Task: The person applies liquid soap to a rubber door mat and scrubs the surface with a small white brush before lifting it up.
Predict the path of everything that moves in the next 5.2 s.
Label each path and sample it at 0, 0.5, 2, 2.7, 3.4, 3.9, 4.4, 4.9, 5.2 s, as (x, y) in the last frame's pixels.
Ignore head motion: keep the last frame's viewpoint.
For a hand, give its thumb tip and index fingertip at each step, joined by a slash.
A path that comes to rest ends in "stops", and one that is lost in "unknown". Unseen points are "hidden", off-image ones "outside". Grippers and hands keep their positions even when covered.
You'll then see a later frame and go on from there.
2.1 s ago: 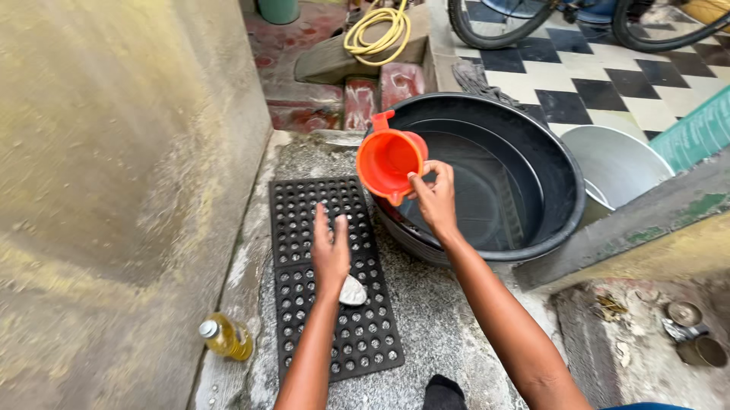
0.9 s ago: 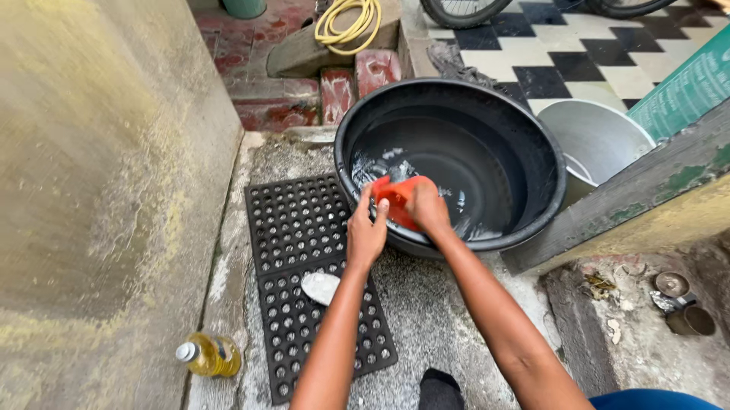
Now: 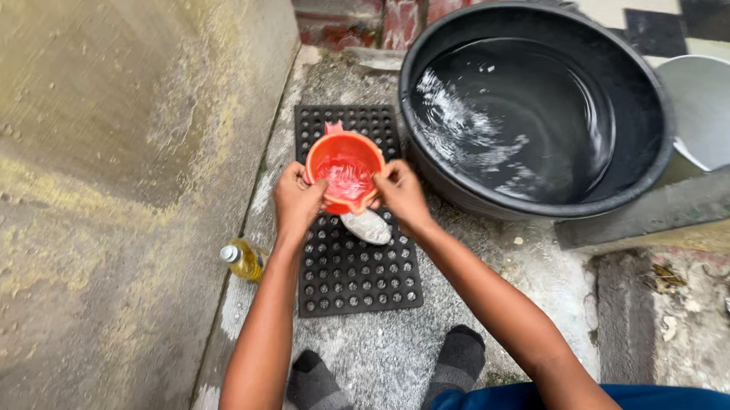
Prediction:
orange plastic mug: (344, 170) (284, 174) (334, 191) (333, 196) (314, 199) (325, 234) (304, 179) (313, 218) (327, 210)
left hand: (325, 176)/(314, 178) (279, 173)/(273, 168) (313, 186)/(312, 194) (333, 188)/(328, 191) (296, 194)/(290, 196) (313, 232)/(322, 225) (273, 177)/(299, 191) (325, 211)/(325, 200) (316, 197)/(316, 191)
right hand: (375, 173)/(379, 174) (330, 174)/(318, 171) (372, 203)/(368, 209) (377, 186)/(366, 179) (343, 183)/(351, 171) (329, 227)/(302, 209) (348, 162)/(343, 133) (359, 221)/(342, 224) (352, 228)/(344, 232)

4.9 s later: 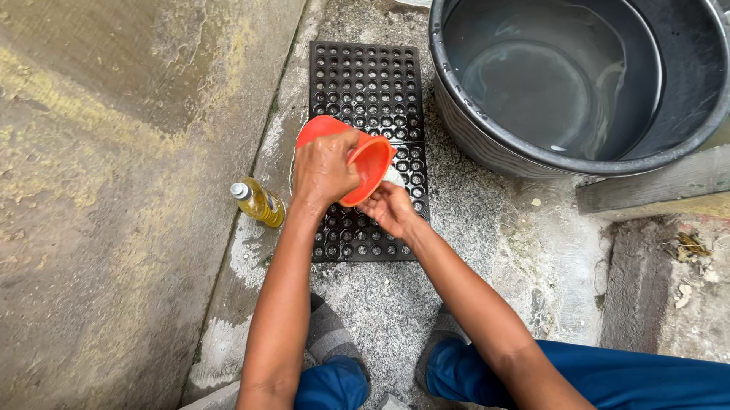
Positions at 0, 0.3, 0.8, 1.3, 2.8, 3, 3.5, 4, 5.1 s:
orange plastic mug: (346, 158) (360, 152) (339, 112) (363, 89) (530, 64) (514, 77) (545, 113) stops
yellow liquid soap bottle: (259, 203) (259, 203) (259, 203) (259, 203) (259, 203) (259, 203) (259, 203) (259, 203) (291, 180)
left hand: (349, 161)/(349, 149) (339, 144)/(341, 138) (316, 118)/(306, 128) (307, 91)/(320, 115) (436, 112)/(424, 82) (421, 129)/(407, 101) (297, 127)/(282, 109) (204, 155)/(198, 149) (295, 150)/(283, 141)
right hand: (378, 178)/(360, 180) (368, 186)/(360, 190) (392, 91)/(390, 93) (391, 95)/(385, 92) (529, 73)/(518, 82) (512, 75)/(511, 74) (353, 129)/(369, 108) (273, 200)/(279, 148) (300, 186)/(305, 144)

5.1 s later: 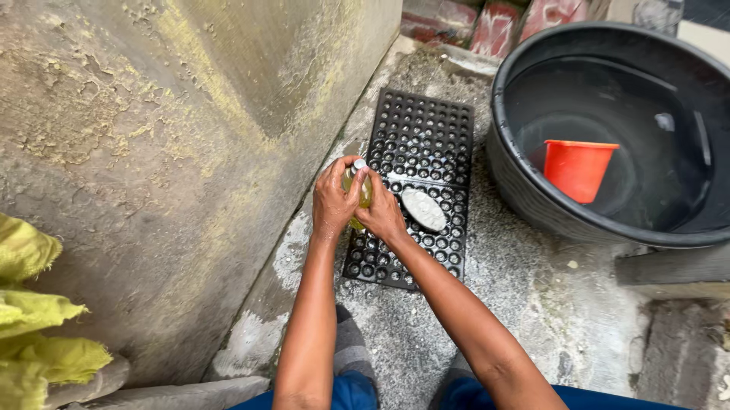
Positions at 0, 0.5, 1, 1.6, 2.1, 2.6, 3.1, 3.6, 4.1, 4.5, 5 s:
yellow liquid soap bottle: (358, 192) (379, 200) (385, 189) (375, 190) (379, 203) (437, 198) (449, 186) (446, 195) (434, 190) (413, 181) (383, 186)
left hand: (364, 169)/(355, 160) (377, 174)/(372, 164) (403, 218)/(366, 151) (360, 219)/(355, 159) (382, 230)/(351, 177) (361, 206)/(354, 184) (363, 209)/(359, 188) (363, 206)/(359, 186) (368, 202)/(360, 184) (403, 209)/(381, 163) (389, 211)/(362, 168)
right hand: (355, 203)/(367, 168) (367, 210)/(382, 174) (377, 194)/(400, 165) (384, 205)/(393, 178) (370, 201)/(373, 191) (419, 208)/(430, 176) (431, 203)/(441, 174) (430, 210)/(438, 183) (416, 192)/(434, 161) (399, 181)/(419, 156) (381, 196)/(392, 164)

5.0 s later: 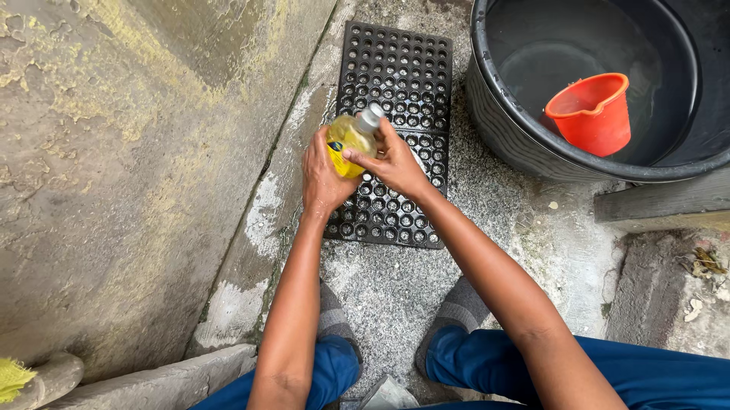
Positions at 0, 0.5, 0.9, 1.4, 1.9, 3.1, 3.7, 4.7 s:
yellow liquid soap bottle: (349, 145) (337, 161) (334, 157) (335, 149) (333, 144) (344, 167) (343, 163) (276, 190)
left hand: (360, 173)/(326, 124) (330, 176)/(339, 132) (319, 172)/(342, 128) (326, 155)/(348, 121) (328, 149)/(351, 118) (371, 202)/(335, 151) (349, 196)/(329, 140) (301, 188)/(261, 177)
right hand: (349, 156)/(359, 118) (403, 147)/(399, 131) (411, 140)/(391, 148) (406, 143)/(388, 149) (403, 144)/(387, 150) (410, 134)/(392, 144) (411, 129)/(386, 135) (393, 142)/(382, 130)

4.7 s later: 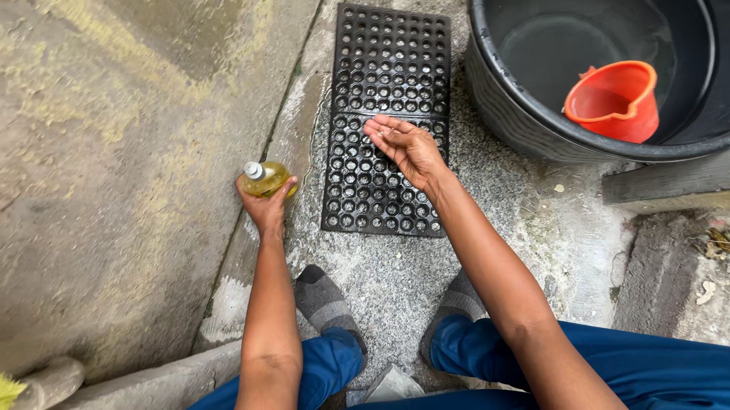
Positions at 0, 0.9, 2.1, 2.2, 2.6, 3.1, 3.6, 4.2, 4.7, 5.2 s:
small white oval scrub brush: (394, 143) (394, 143) (394, 143) (390, 146) (418, 131) stops
left hand: (295, 180)/(255, 169) (259, 158)/(252, 151) (352, 197)/(341, 163) (350, 198)/(342, 163) (349, 197)/(342, 160) (340, 197)/(344, 164) (330, 192)/(335, 159) (336, 170)/(329, 146) (351, 191)/(344, 163) (346, 196)/(335, 166)
right hand: (388, 131)/(376, 118) (377, 145)/(371, 137) (356, 185)/(351, 158) (356, 188)/(357, 161) (351, 191)/(351, 163) (381, 200)/(387, 174) (367, 180)/(375, 152) (337, 193)/(333, 159) (355, 223)/(352, 187) (354, 219)/(356, 187)

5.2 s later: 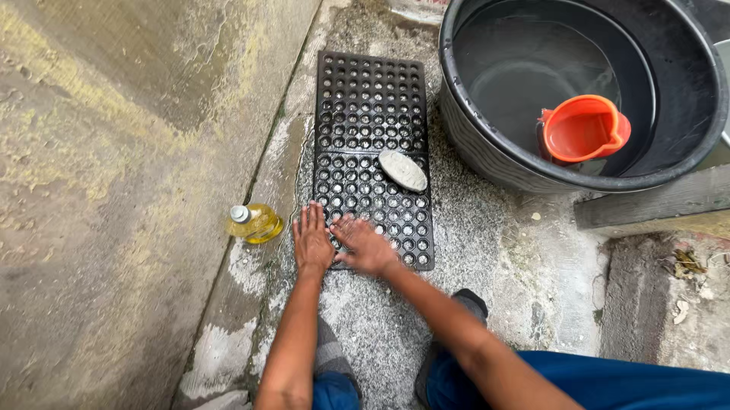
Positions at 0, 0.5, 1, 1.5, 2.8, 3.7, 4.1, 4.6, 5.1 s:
left hand: (329, 230)/(317, 201) (315, 214)/(310, 184) (315, 224)/(309, 192) (326, 225)/(318, 200) (326, 210)/(311, 189) (338, 233)/(325, 207) (310, 234)/(310, 203) (317, 212)/(305, 188) (317, 226)/(312, 198)
right hand: (339, 253)/(339, 221) (336, 216)/(337, 193) (339, 206)/(348, 177) (370, 213)/(387, 185) (323, 194)/(337, 166) (369, 245)/(395, 216) (385, 222)/(393, 196) (343, 253)/(332, 228) (317, 213)/(313, 183)

